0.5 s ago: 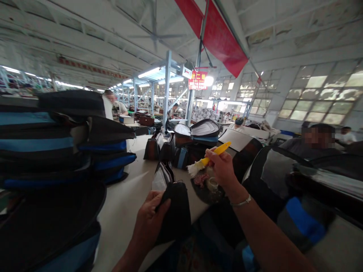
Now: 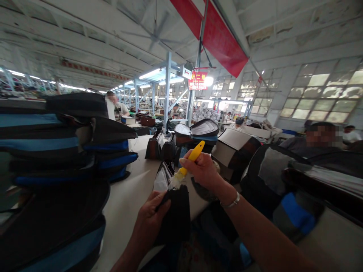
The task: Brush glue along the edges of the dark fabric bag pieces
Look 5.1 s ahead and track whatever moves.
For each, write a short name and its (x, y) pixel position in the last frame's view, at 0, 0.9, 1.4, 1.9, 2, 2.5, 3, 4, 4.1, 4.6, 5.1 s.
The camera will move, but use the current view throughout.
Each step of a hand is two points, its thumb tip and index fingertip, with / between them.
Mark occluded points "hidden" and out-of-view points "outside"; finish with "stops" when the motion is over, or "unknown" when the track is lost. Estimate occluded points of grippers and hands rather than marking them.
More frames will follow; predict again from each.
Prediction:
yellow-handled glue brush: (188, 163) (195, 171) (184, 178) (181, 182) (185, 172) (196, 177) (194, 172) (212, 153) (224, 152) (206, 175) (201, 174)
dark fabric bag piece with patterned lining: (172, 204) (169, 207) (171, 205) (170, 207) (169, 204) (156, 209) (163, 215) (160, 200) (160, 194) (149, 192) (149, 196)
left hand: (171, 199)/(176, 193) (166, 202)/(171, 196) (174, 212)/(180, 203) (174, 215)/(179, 206) (167, 211)/(171, 203) (157, 236)/(140, 222) (155, 202)/(159, 199) (146, 180)/(149, 176) (144, 171)/(146, 170) (142, 195)/(145, 191) (163, 202)/(165, 206)
right hand: (180, 160)/(183, 167) (188, 168)/(189, 174) (179, 173)/(187, 179) (175, 176)/(184, 182) (180, 169)/(185, 173) (194, 171)/(195, 175) (190, 162)/(190, 171) (211, 144)/(208, 149) (227, 144)/(224, 149) (208, 165)/(208, 173) (201, 167)/(203, 169)

